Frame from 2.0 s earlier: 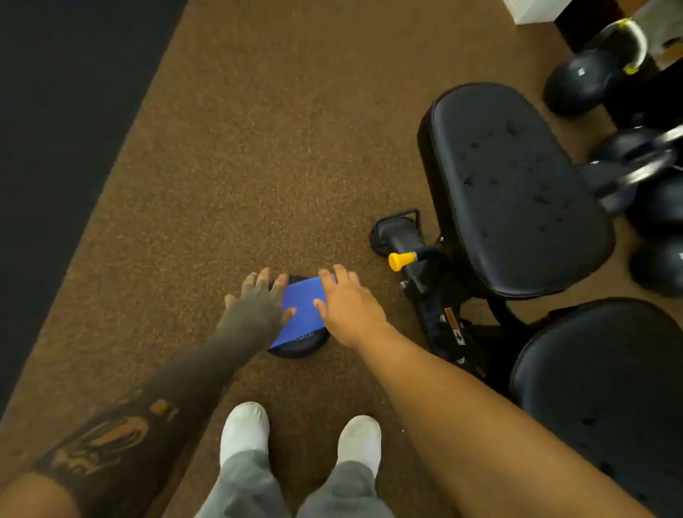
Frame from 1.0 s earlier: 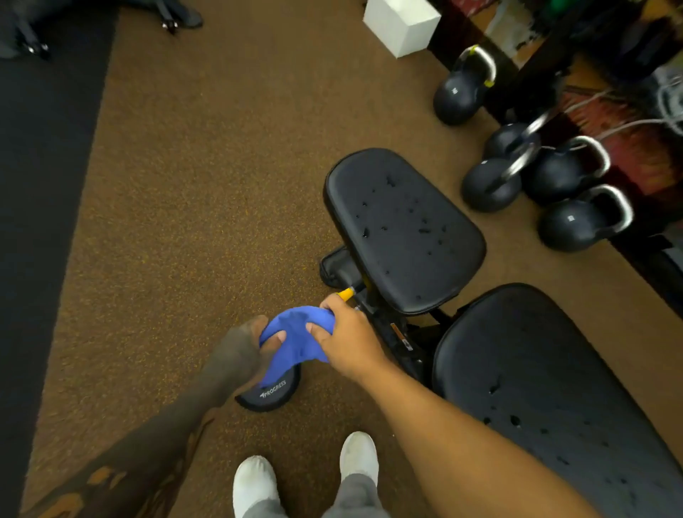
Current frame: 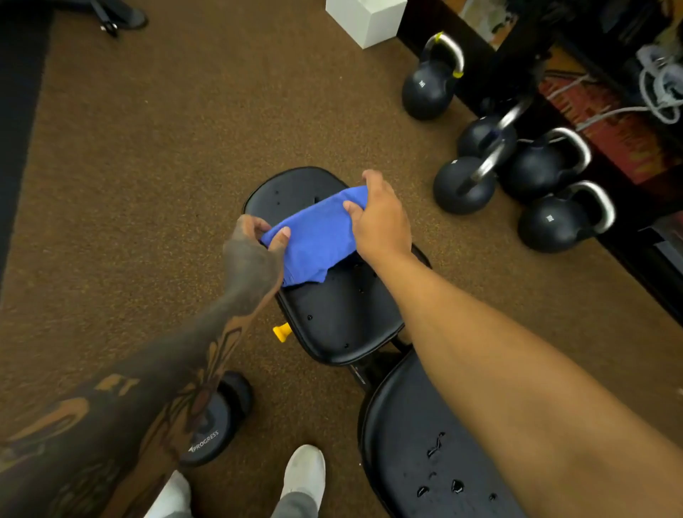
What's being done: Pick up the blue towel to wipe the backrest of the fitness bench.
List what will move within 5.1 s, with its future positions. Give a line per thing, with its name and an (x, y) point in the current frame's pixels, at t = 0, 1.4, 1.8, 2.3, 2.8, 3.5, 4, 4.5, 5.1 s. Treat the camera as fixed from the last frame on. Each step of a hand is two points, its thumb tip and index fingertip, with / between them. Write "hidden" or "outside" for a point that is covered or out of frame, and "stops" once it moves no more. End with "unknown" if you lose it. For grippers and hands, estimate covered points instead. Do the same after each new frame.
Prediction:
blue towel: (317, 235) (280, 227) (284, 218) (289, 233) (299, 252) (339, 266) (345, 284) (335, 312) (371, 302)
left hand: (285, 229)/(271, 229) (242, 208)/(258, 204) (246, 205)/(265, 206) (242, 206)/(246, 199) (259, 211)/(244, 192) (298, 236)/(295, 199) (310, 245)/(307, 205) (315, 251)/(314, 211) (329, 261)/(331, 222)
right hand: (351, 201)/(366, 171) (259, 230)/(261, 188) (260, 219)/(265, 177) (265, 232)/(271, 191) (274, 246)/(291, 206) (320, 251)/(349, 221) (323, 269)/(359, 241) (314, 293)/(354, 267) (351, 290)/(382, 256)

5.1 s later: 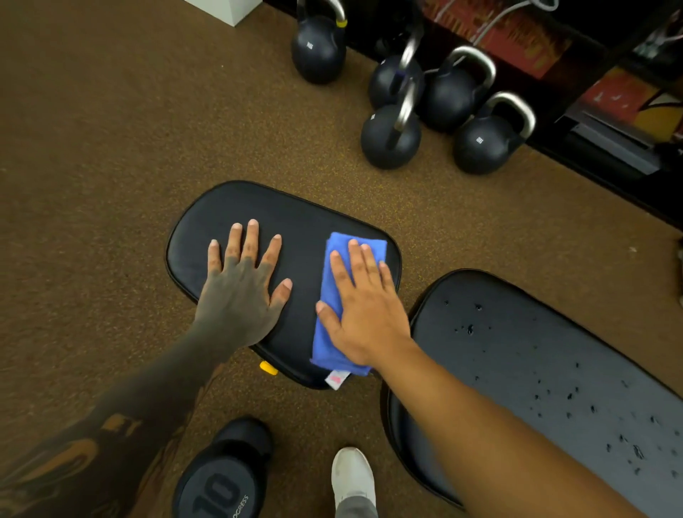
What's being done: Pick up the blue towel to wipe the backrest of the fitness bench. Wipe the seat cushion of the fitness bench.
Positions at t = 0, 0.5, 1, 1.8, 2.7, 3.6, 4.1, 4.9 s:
blue towel: (349, 303) (360, 278) (354, 315) (375, 308) (449, 371) (454, 375) (465, 337) (464, 382)
left hand: (287, 280)/(272, 236) (288, 278)/(273, 236) (333, 275)/(302, 263) (364, 331)/(343, 337) (422, 367)/(396, 340) (402, 336)/(397, 319) (398, 331)/(399, 317) (401, 332)/(404, 317)
right hand: (323, 300)/(340, 251) (333, 274)/(360, 229) (372, 260)/(394, 232) (398, 254)/(412, 259) (469, 340)/(478, 312) (435, 376)/(457, 330) (448, 337)/(468, 294) (435, 379)/(458, 330)

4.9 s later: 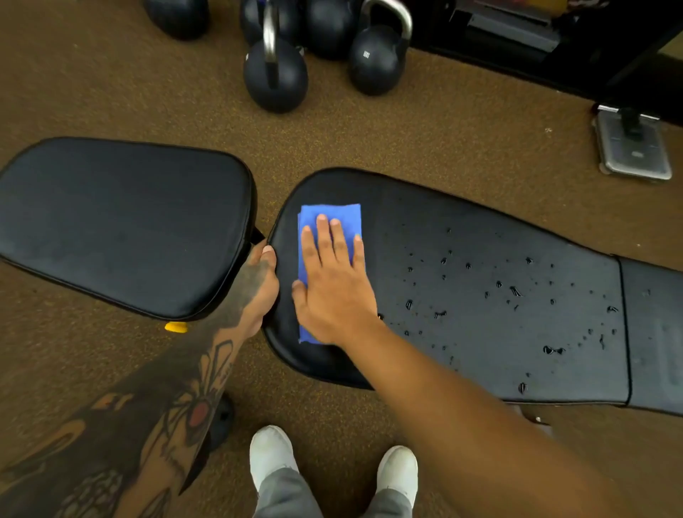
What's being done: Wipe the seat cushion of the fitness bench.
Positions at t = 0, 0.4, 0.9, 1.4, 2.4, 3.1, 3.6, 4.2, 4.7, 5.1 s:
blue towel: (330, 273) (336, 300) (353, 325) (381, 338) (414, 304) (386, 232) (397, 224) (449, 248) (470, 267) (442, 312)
left hand: (265, 247)/(277, 235) (283, 255)/(264, 231) (308, 273)/(296, 234) (334, 284)/(319, 241) (358, 282)/(336, 236) (353, 280)/(335, 238) (351, 283)/(335, 241) (384, 285)/(371, 241) (382, 284)/(370, 240) (377, 287)/(371, 245)
right hand: (300, 279)/(313, 226) (306, 301)/(323, 250) (325, 332)/(340, 280) (358, 346)/(369, 295) (391, 302)/(408, 256) (366, 237)/(376, 190) (369, 227)/(386, 182) (429, 244)/(449, 206) (450, 261)/(472, 224) (424, 312)/(434, 267)

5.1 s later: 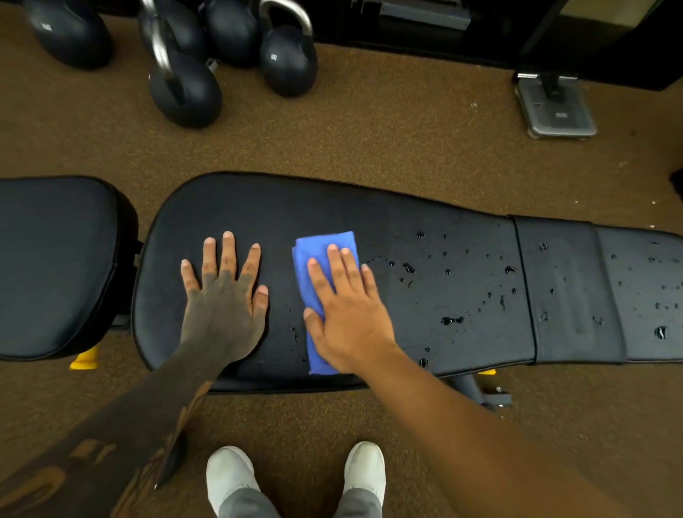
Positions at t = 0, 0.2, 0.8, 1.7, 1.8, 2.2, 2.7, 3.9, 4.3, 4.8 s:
blue towel: (331, 302) (330, 280) (318, 312) (402, 291) (395, 299) (430, 292) (448, 292) (418, 249) (460, 254) (480, 262)
left hand: (261, 288)/(251, 246) (261, 286)/(250, 245) (262, 287)/(250, 246) (337, 307)/(322, 259) (348, 309)/(335, 261) (357, 310)/(343, 262) (366, 320)/(346, 268) (366, 309)/(351, 265) (373, 309)/(352, 267) (427, 317)/(407, 273)
right hand: (310, 306)/(318, 258) (301, 278)/(322, 231) (290, 315)/(302, 265) (374, 290)/(396, 246) (367, 301)/(386, 254) (405, 289)/(427, 247) (422, 289)/(447, 248) (394, 248)/(409, 209) (438, 249)/(456, 212) (458, 259)/(473, 221)

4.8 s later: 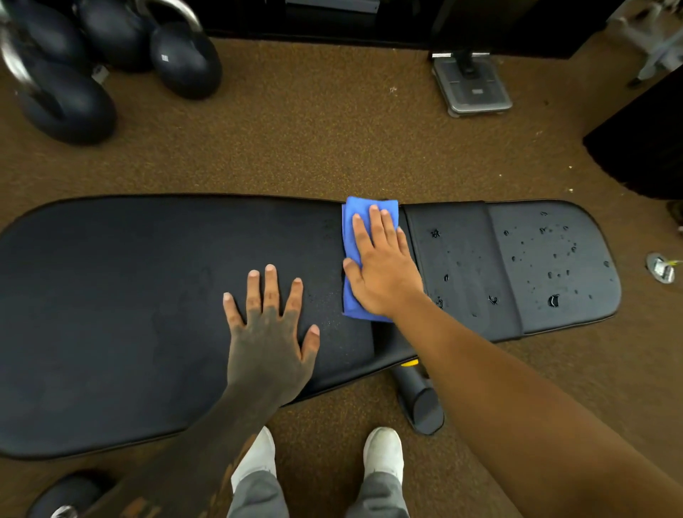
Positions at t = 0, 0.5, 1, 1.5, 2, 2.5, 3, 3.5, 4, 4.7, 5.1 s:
blue towel: (371, 258) (389, 267) (399, 257) (422, 282) (431, 317) (441, 280) (455, 300) (458, 290) (480, 298) (487, 285) (498, 261)
left hand: (314, 327)/(293, 282) (347, 320)/(328, 275) (351, 317)/(332, 271) (361, 309)/(339, 266) (375, 294)/(357, 256) (385, 283)/(370, 245) (414, 278)/(399, 241) (423, 282)/(405, 242) (439, 289)/(425, 247) (438, 291)/(422, 249) (461, 280)/(447, 241)
right hand: (348, 259)/(360, 216) (367, 270)/(377, 227) (378, 259)/(389, 217) (406, 290)/(412, 244) (420, 339)/(412, 286) (420, 266)/(431, 230) (437, 306)/(433, 265) (439, 296)/(438, 253) (462, 304)/(464, 262) (472, 285)/(477, 245) (483, 245)/(505, 216)

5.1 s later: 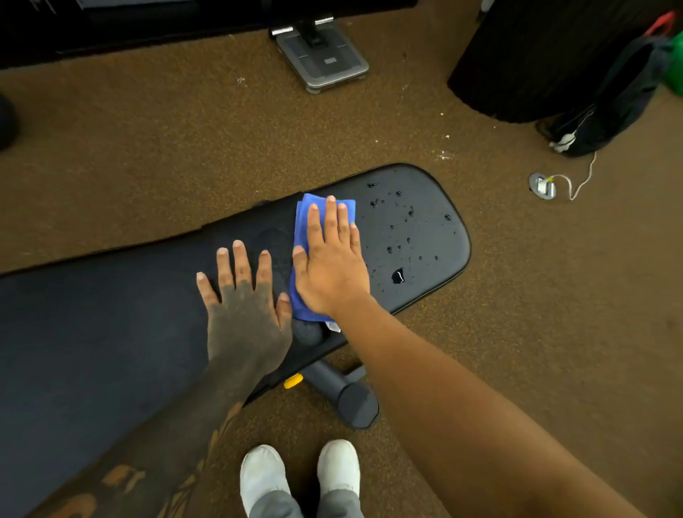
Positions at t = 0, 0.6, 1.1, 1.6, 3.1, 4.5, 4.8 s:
blue towel: (323, 257) (370, 260) (388, 256) (416, 249) (429, 241) (376, 214) (384, 208)
left hand: (282, 294)/(259, 255) (326, 278)/(311, 239) (346, 266)/(328, 229) (388, 313)/(343, 240) (415, 310)/(344, 239) (412, 294)/(340, 224) (405, 287)/(324, 226)
right hand: (298, 246)/(317, 206) (346, 252)/(358, 215) (365, 247)/(377, 211) (395, 240)/(405, 206) (412, 242)/(409, 204) (357, 217)/(354, 176) (365, 207)/(365, 169)

